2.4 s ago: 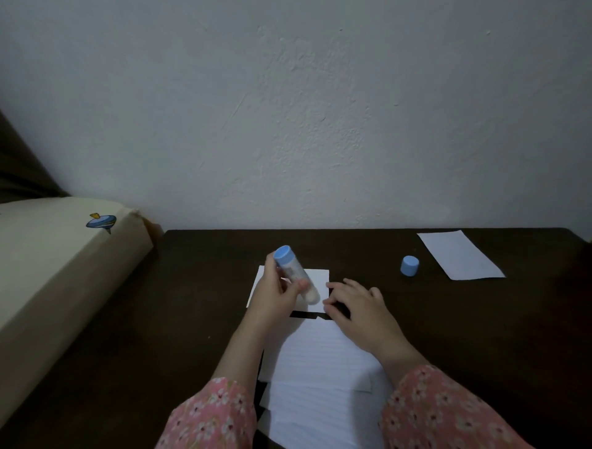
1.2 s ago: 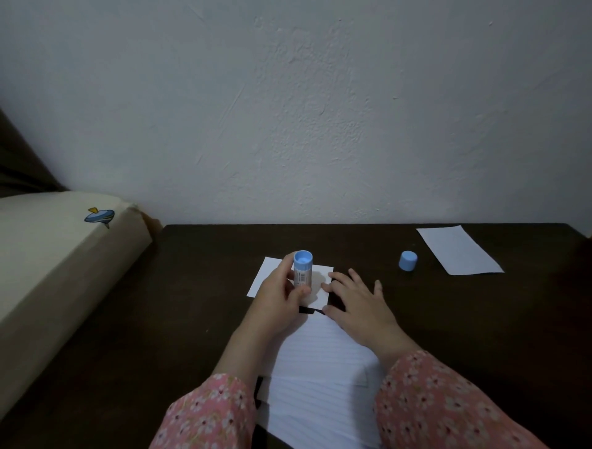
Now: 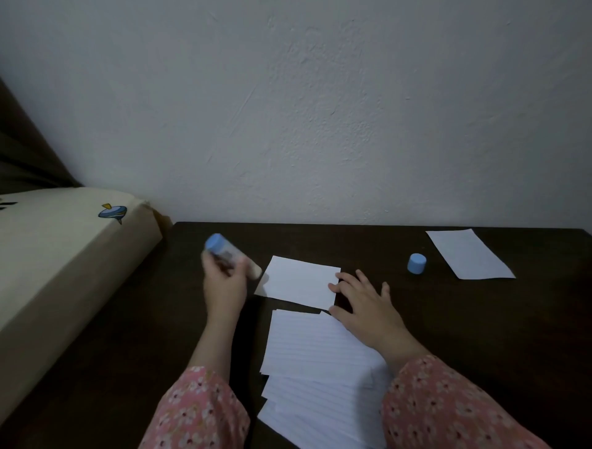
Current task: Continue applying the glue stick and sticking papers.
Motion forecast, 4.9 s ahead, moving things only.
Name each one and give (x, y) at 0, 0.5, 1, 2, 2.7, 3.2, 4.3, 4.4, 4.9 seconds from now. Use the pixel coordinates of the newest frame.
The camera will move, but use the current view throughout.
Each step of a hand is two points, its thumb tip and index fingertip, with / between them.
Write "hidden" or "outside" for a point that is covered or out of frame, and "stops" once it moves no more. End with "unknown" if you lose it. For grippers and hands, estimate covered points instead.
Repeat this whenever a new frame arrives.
blue and white glue stick: (233, 256) (318, 244) (331, 249) (239, 245) (284, 285) (339, 268) (313, 262) (313, 262) (277, 241)
small white paper sheet: (298, 282) (318, 289) (320, 292) (302, 283) (325, 276) (351, 273) (345, 273) (344, 273) (339, 278)
left hand: (241, 259)/(212, 243) (326, 255)/(315, 229) (331, 258)/(330, 230) (251, 248)/(219, 238) (289, 278)/(270, 270) (346, 269)/(334, 244) (316, 272)/(310, 241) (315, 272)/(308, 239) (285, 240)/(257, 230)
right hand: (330, 302)/(328, 281) (331, 295)/(329, 283) (330, 296)/(330, 282) (329, 296)/(328, 283) (341, 291)/(342, 268) (359, 293)/(356, 272) (356, 295)/(354, 278) (356, 295)/(354, 278) (351, 297)/(349, 285)

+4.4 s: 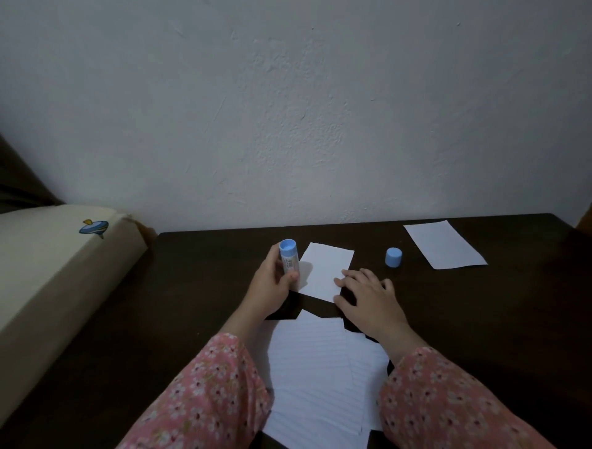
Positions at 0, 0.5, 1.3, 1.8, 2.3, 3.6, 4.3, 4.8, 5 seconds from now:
blue and white glue stick: (290, 263) (254, 245) (333, 241) (336, 242) (306, 236) (250, 263) stops
small white paper sheet: (324, 271) (318, 277) (323, 289) (326, 290) (318, 284) (314, 272) (321, 270) (330, 286) (338, 284)
left hand: (294, 272)/(286, 241) (262, 244)/(236, 236) (339, 250)/(334, 230) (341, 252)/(338, 228) (312, 246)/(303, 220) (257, 276)/(243, 258) (314, 337)/(305, 299) (328, 318)/(318, 302) (323, 293)/(312, 273)
right hand: (336, 292)/(334, 276) (330, 294)/(329, 282) (331, 290)/(338, 270) (330, 290)/(336, 271) (331, 290)/(338, 270) (335, 291)/(337, 271) (335, 293)/(340, 274) (345, 299)/(350, 286) (384, 272)/(387, 271)

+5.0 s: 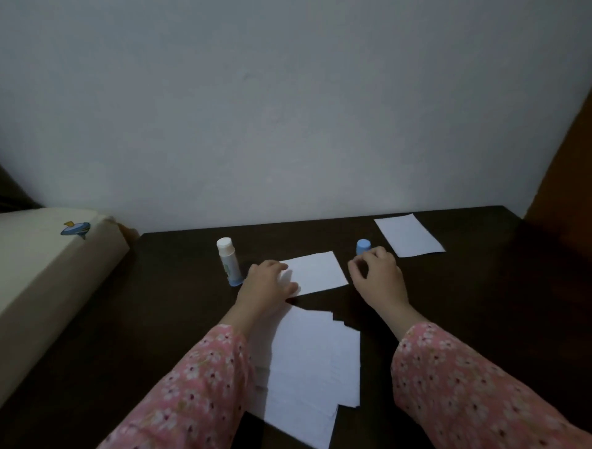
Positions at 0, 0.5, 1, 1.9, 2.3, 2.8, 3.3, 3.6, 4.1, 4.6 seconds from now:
small white paper sheet: (409, 236) (404, 237) (384, 230) (302, 269) (304, 270) (304, 274) stops
left hand: (297, 283)/(288, 265) (304, 282)/(288, 263) (304, 285)/(289, 265) (276, 264)/(264, 255) (280, 270)/(273, 267) (283, 277)/(276, 272) (280, 274)/(277, 263) (309, 271)/(301, 252) (296, 276)/(277, 258) (303, 274)/(287, 249)
right hand: (352, 261)/(355, 260) (396, 248)/(404, 245) (397, 249)/(401, 242) (330, 265)/(335, 236) (332, 263)/(335, 246) (333, 264)/(336, 254) (332, 265)/(337, 247) (308, 271)/(298, 252) (310, 272)/(312, 252) (307, 278)/(309, 257)

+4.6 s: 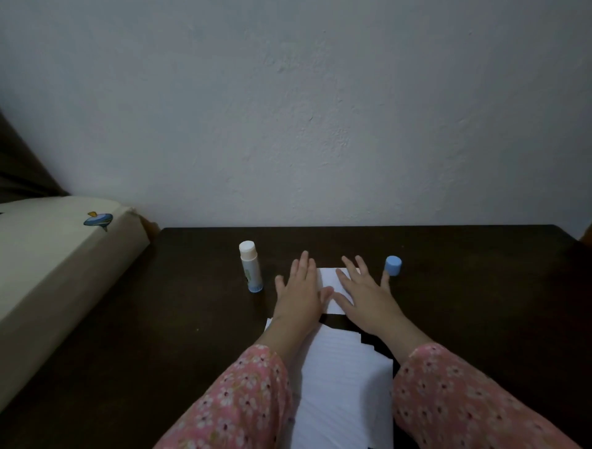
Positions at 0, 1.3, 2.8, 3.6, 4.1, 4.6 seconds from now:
small white paper sheet: (330, 289) (328, 293) (315, 302) (314, 295) (311, 283) (320, 361)
pile of lined white papers: (339, 386) (339, 386) (339, 386) (339, 386) (339, 386) (319, 401)
left hand: (329, 285)/(313, 256) (297, 291)/(297, 276) (308, 296)/(307, 275) (293, 290)/(286, 264) (288, 275)/(276, 235) (286, 349)/(293, 308)
right hand: (333, 290)/(336, 266) (348, 305)/(344, 275) (327, 304)/(328, 273) (324, 300)/(336, 251) (334, 271)/(342, 239) (341, 352)/(355, 313)

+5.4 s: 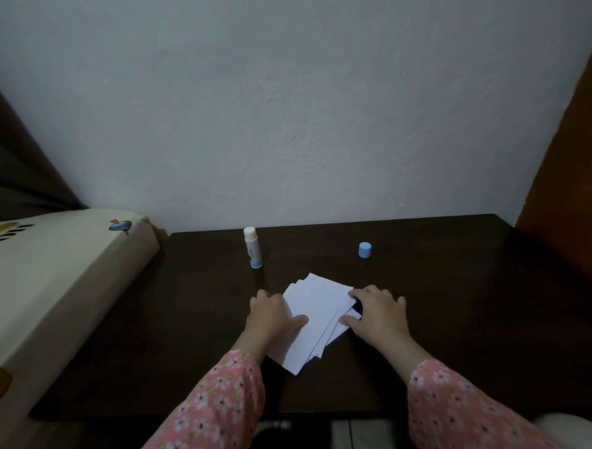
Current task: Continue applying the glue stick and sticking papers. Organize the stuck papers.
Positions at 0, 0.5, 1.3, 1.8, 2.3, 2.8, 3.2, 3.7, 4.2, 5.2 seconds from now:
blue and white glue stick: (253, 248) (253, 248) (253, 248) (253, 248) (253, 248) (253, 247) (264, 247) (275, 253) (313, 262) (318, 284)
pile of lined white papers: (313, 319) (311, 315) (309, 260) (312, 265) (312, 269) (326, 265) (346, 271) (347, 276) (350, 269) (350, 269)
left hand: (308, 315)/(282, 299) (314, 313)/(271, 304) (299, 267)/(287, 251) (296, 271)/(290, 257) (296, 275)/(295, 267) (265, 256)/(236, 247) (272, 255)/(260, 249) (284, 261)/(272, 253) (317, 275)/(313, 259) (317, 308)/(319, 318)
right hand: (340, 313)/(350, 287) (315, 318)/(342, 298) (324, 254)/(329, 244) (325, 259)/(335, 242) (330, 272)/(329, 263) (342, 263)/(345, 256) (363, 272)/(368, 268) (362, 276)/(373, 272) (310, 260)/(315, 253) (314, 282)/(312, 277)

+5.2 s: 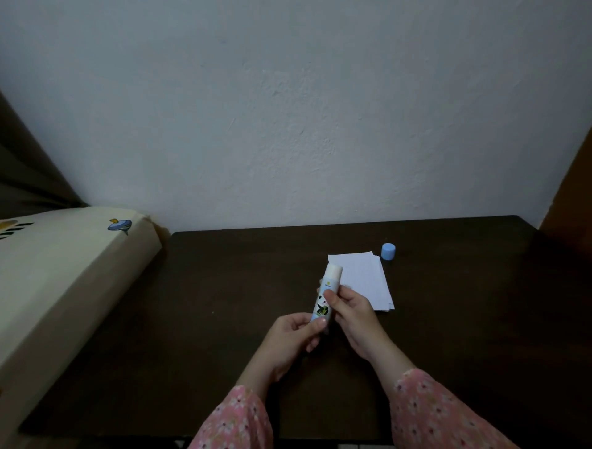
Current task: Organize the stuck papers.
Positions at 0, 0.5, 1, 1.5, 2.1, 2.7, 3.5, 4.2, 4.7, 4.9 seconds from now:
blue and white glue stick: (327, 293) (334, 296) stops
left hand: (326, 320)/(327, 331) (326, 325)/(327, 324) (329, 326)/(326, 323) (332, 325)/(325, 318) stops
right hand: (322, 292)/(321, 285) (333, 292)/(328, 283) stops

